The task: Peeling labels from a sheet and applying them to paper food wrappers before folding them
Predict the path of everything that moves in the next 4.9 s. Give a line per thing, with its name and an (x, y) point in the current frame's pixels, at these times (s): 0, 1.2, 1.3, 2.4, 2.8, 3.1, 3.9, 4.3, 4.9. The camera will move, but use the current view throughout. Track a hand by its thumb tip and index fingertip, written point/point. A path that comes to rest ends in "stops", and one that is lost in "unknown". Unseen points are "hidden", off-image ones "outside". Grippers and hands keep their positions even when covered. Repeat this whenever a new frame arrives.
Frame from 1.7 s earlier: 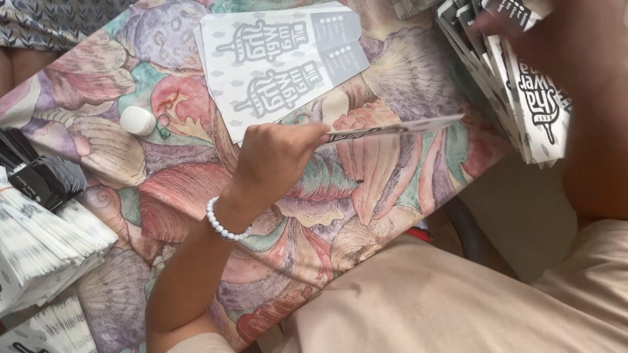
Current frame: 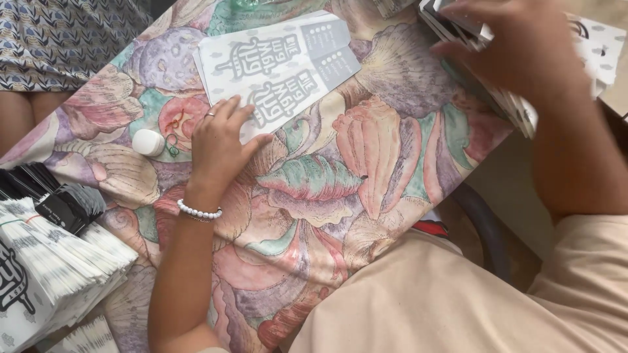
printed paper shawarma wrapper: (278, 73) (276, 68) (275, 69) (276, 67) (275, 68) (276, 67) (316, 132) (340, 137) (351, 136)
left hand: (272, 138)/(252, 106) (249, 117)/(237, 100) (250, 118)/(238, 101) (264, 125)/(258, 122) (261, 119)/(257, 118) (257, 114)/(230, 106) (252, 131)/(264, 115) (283, 155)/(287, 142) (292, 165)/(294, 144)
right hand: (436, 49)/(447, 13) (265, 123)/(255, 109) (263, 126)/(261, 120) (266, 120)/(266, 109) (266, 120)/(266, 116) (267, 97)/(253, 83) (329, 175)/(314, 174) (412, 107)/(419, 59) (408, 118)/(426, 92)

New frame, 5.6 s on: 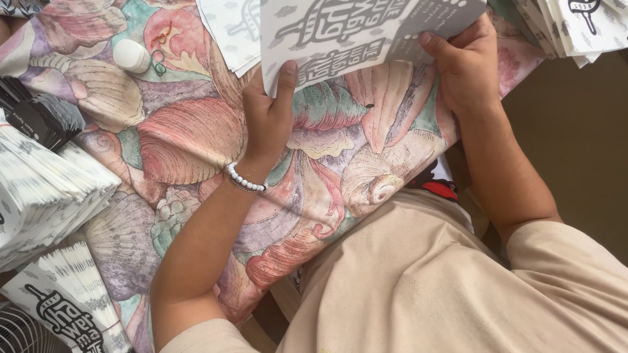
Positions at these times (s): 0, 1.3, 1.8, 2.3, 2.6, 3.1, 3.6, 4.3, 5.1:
printed paper shawarma wrapper: (358, 34) (338, 38) (351, 34) (364, 91) (355, 131) (351, 127) (350, 127) (347, 129) (358, 130)
white peeled backing strip: hidden hidden outside outside (357, 56) hidden hidden hidden hidden
left hand: (291, 68)/(301, 64) (293, 67)/(302, 56) (294, 68)/(305, 63) (249, 107)/(276, 73) (281, 75)/(277, 61) (271, 77)/(277, 81) (278, 81)/(282, 80) (273, 80)/(271, 90) (286, 109)/(295, 82)
right hand: (421, 36)/(443, 8) outside outside (396, 9)/(393, 15) (334, 66)/(333, 70) (347, 59)/(347, 67) (361, 69)/(332, 72) (358, 62)/(309, 77) (372, 63)/(341, 77)

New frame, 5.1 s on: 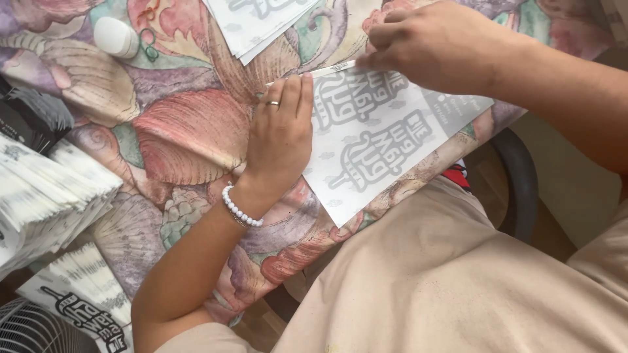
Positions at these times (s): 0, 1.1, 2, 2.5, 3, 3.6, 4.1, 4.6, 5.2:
printed paper shawarma wrapper: (378, 132) (382, 130) (382, 129) (383, 132) (382, 124) (378, 126) (369, 130) (366, 142) (378, 131)
left hand: (297, 107)/(307, 75) (300, 103)/(332, 72) (317, 99)/(349, 64) (319, 100)/(352, 68) (314, 103)/(347, 66) (309, 93)/(327, 71) (305, 95)/(322, 71) (327, 100)/(338, 67) (379, 95)/(359, 65)
right hand: (399, 53)/(360, 68) (449, 41)/(382, 56) (441, 48)/(382, 59) (446, 54)/(406, 59) unknown

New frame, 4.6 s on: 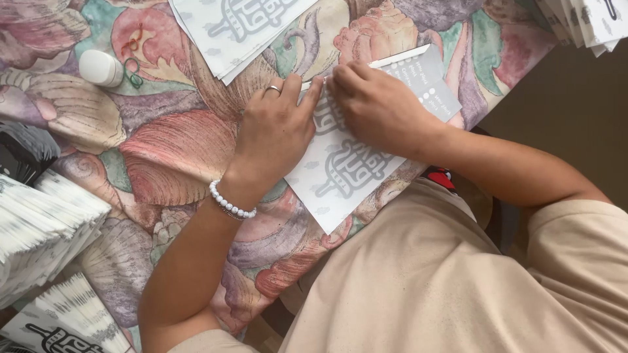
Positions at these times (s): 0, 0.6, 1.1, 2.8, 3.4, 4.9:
printed paper shawarma wrapper: (351, 147) (362, 137) (373, 126) (342, 93) (375, 92) (365, 99)
left hand: (311, 111)/(318, 80) (359, 103)/(338, 77) (361, 95)/(343, 95) (268, 90)/(272, 87) (303, 154)/(311, 151) (298, 155)/(305, 162)
right hand: (343, 105)/(338, 85) (426, 71)/(407, 55) (495, 62)/outside (344, 80)/(349, 56) (349, 161)/(342, 146) (400, 113)/(391, 112)

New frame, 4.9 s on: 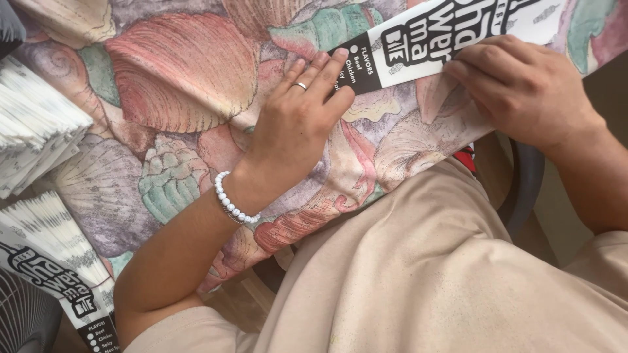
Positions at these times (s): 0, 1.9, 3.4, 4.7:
printed paper shawarma wrapper: (432, 37) (436, 39) (447, 33) (441, 33)
left hand: (333, 95)/(339, 105) (325, 106)/(379, 83) (346, 100)/(352, 86) (366, 92)/(387, 86)

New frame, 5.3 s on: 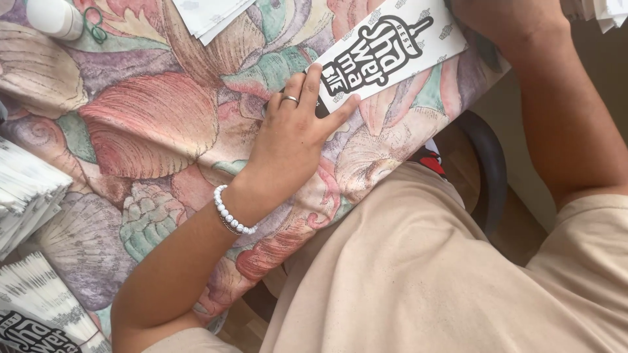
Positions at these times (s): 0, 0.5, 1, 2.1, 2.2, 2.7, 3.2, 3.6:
printed paper shawarma wrapper: (378, 59) (373, 58) (387, 48) (387, 74) (387, 68) (408, 69) hidden hidden
left hand: (304, 123)/(352, 97) (293, 131)/(328, 95) (291, 123)/(313, 110) (318, 65)/(318, 77) (309, 68)/(316, 69) (305, 52)/(300, 52) (240, 33)/(224, 2) outside

